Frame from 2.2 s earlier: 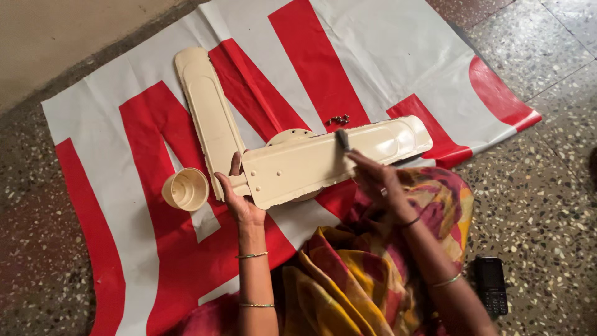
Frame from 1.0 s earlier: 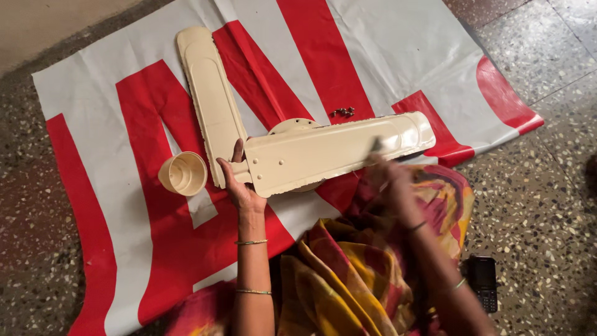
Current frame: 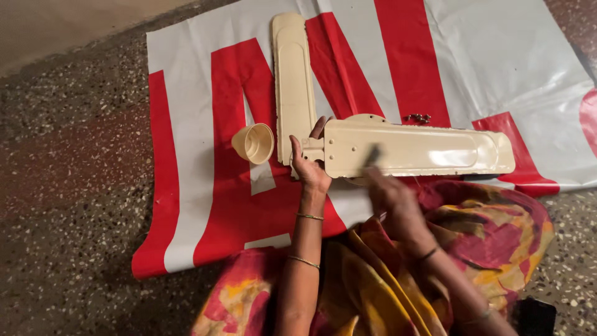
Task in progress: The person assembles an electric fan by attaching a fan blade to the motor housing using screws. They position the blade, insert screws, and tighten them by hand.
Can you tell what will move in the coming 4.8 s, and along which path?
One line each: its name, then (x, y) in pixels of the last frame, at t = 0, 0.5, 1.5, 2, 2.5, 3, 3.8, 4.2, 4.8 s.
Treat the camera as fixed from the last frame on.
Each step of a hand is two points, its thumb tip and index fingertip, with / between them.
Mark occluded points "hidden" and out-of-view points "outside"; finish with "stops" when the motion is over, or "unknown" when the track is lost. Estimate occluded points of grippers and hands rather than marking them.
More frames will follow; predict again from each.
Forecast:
cream fan blade: (415, 151) (411, 150) (398, 154) (402, 150) (407, 149) (403, 153) (444, 130) (490, 133) (486, 130)
paintbrush: (372, 167) (316, 167) (443, 146) (509, 171) (503, 178) (497, 187) (580, 181) (577, 166) (570, 135)
left hand: (289, 136)/(323, 119) (280, 136)/(324, 116) (299, 141)/(310, 124) (303, 138)/(310, 121) (310, 133)/(315, 120) (307, 135)/(312, 123) (302, 123)/(336, 110) (298, 131)/(306, 122) (427, 173)/(428, 151)
right hand: (380, 198)/(371, 177) (332, 184)/(323, 160) (453, 152)/(449, 142) (527, 169)/(522, 165) (530, 164)/(524, 162) (459, 173)/(454, 159) (526, 156)/(531, 161) (578, 175)/(584, 185) (359, 170)/(361, 169)

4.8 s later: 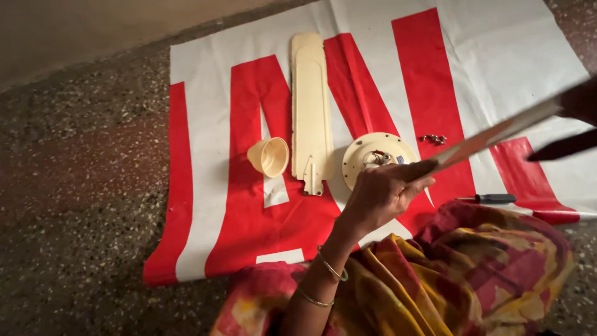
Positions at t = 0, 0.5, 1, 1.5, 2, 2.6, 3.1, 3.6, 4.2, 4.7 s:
cream fan blade: (490, 137) (282, 81) (307, 88) (306, 100) (301, 103) (313, 103) stops
paintbrush: (574, 143) (513, 112) (482, 152) (468, 148) (467, 147) (494, 166) (520, 169) (518, 162) stops
cream cone-shaped fan canopy: (269, 157) (269, 157) (269, 157) (269, 157) (269, 157) (269, 157) (243, 156) (238, 161) (234, 163) (234, 163)
left hand: (430, 179)/(431, 157) (285, 111)/(278, 107) (300, 109)/(297, 110) (298, 119)/(295, 120) (285, 126)/(279, 125) (244, 146)/(233, 143) (238, 167)/(219, 151) (259, 186)/(222, 164) (340, 165)/(314, 152) (344, 191)/(336, 182)
right hand: (363, 175)/(366, 174) (489, 119)/(493, 116) (467, 155)/(473, 151) (456, 155)/(459, 152) (454, 153)/(457, 150) (488, 167)/(491, 164) (492, 178)/(497, 170) (474, 178)/(478, 171) (464, 183)/(463, 174) (455, 177)/(455, 166)

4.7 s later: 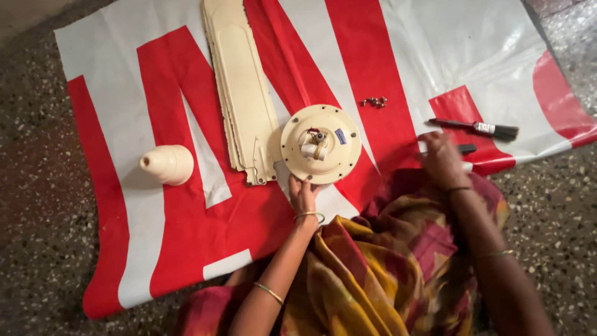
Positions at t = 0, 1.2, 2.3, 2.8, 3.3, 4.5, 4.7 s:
black-handled screwdriver: (464, 148) (464, 148) (464, 148) (466, 150) (490, 141) stops
small pile of screws: (374, 102) (374, 102) (409, 118) (411, 109) stops
left hand: (306, 177)/(297, 167) (298, 167)/(292, 154) (258, 158)/(260, 151) (247, 156)/(250, 147) (263, 165)/(251, 162) (265, 170)/(242, 162) (261, 168)/(231, 164)
right hand: (418, 150)/(418, 138) (371, 131)/(367, 123) (410, 125)/(408, 114) (470, 153)/(465, 148) (411, 162)/(411, 153) stops

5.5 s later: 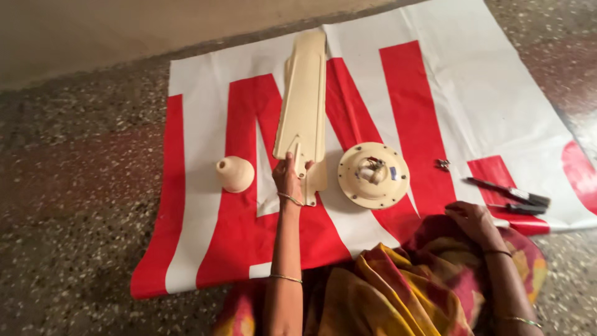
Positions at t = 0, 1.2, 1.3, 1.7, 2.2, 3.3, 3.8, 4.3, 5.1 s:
cream fan blade: (303, 103) (490, 105) (492, 107) (483, 115) (405, 150) (359, 130) (357, 131) (356, 130) (365, 137)
left hand: (289, 152)/(299, 152) (342, 161)/(349, 167) (334, 168)/(337, 173) (375, 177)/(377, 179) (379, 180)/(379, 176) (334, 153)/(330, 153) (334, 152)/(330, 151) (339, 146)/(333, 140) (346, 162)/(346, 159)
right hand: (448, 212)/(449, 207) (474, 146)/(484, 133) (477, 143)/(487, 131) (474, 150)/(484, 134) (471, 220)/(466, 208) outside outside outside (476, 202)/(469, 199)

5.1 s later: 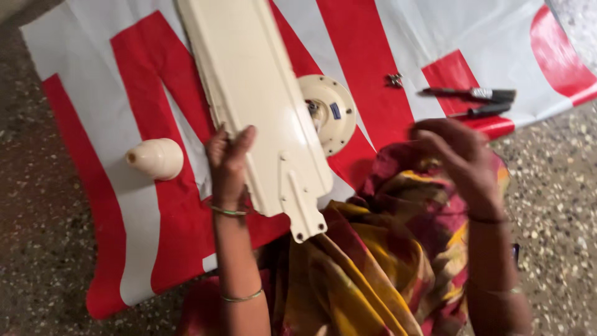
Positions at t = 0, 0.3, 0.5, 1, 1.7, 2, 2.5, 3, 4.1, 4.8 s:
cream fan blade: (257, 93) (271, 42) outside outside outside outside outside (338, 0) stops
left hand: (247, 132)/(249, 124) (262, 85)/(270, 77) (300, 15)/(302, 29) (311, 35)/(312, 18) (301, 55)/(302, 39) (302, 55)/(302, 41) (302, 59)/(301, 45) (302, 59)/(298, 46) (302, 59)/(298, 48) (291, 44)/(291, 42)
right hand: (428, 137)/(420, 130) (329, 89)/(316, 65) (347, 45)/(347, 6) (355, 17)/outside (340, 31)/(349, 10) (339, 32)/(349, 13) (340, 37)/(350, 18) (341, 40)/(350, 22) stops

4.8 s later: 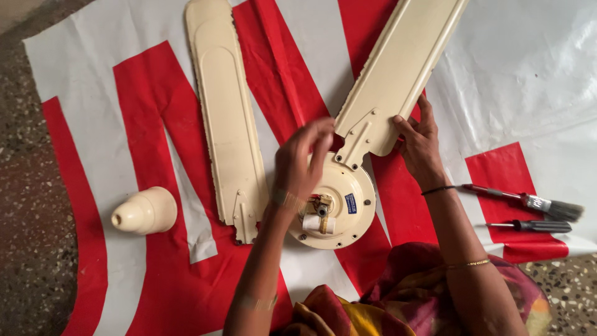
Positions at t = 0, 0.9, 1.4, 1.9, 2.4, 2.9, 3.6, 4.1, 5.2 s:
cream fan blade: (401, 65) (388, 75) (383, 75) (408, 52) (402, 49) (401, 53) (398, 57) stops
left hand: (335, 141)/(336, 133) outside/(449, 328) (418, 283)/(421, 259) (336, 121)/(331, 120) (341, 114)/(341, 117) (343, 115)/(341, 119) (346, 121)/(343, 121) stops
right hand: (397, 117)/(415, 90) (396, 110)/(414, 81) (391, 108)/(408, 81) (399, 111)/(415, 86) (395, 107)/(412, 83) (397, 109)/(414, 84) (418, 108)/(427, 86) (448, 168)/(449, 159) (372, 163)/(369, 154)

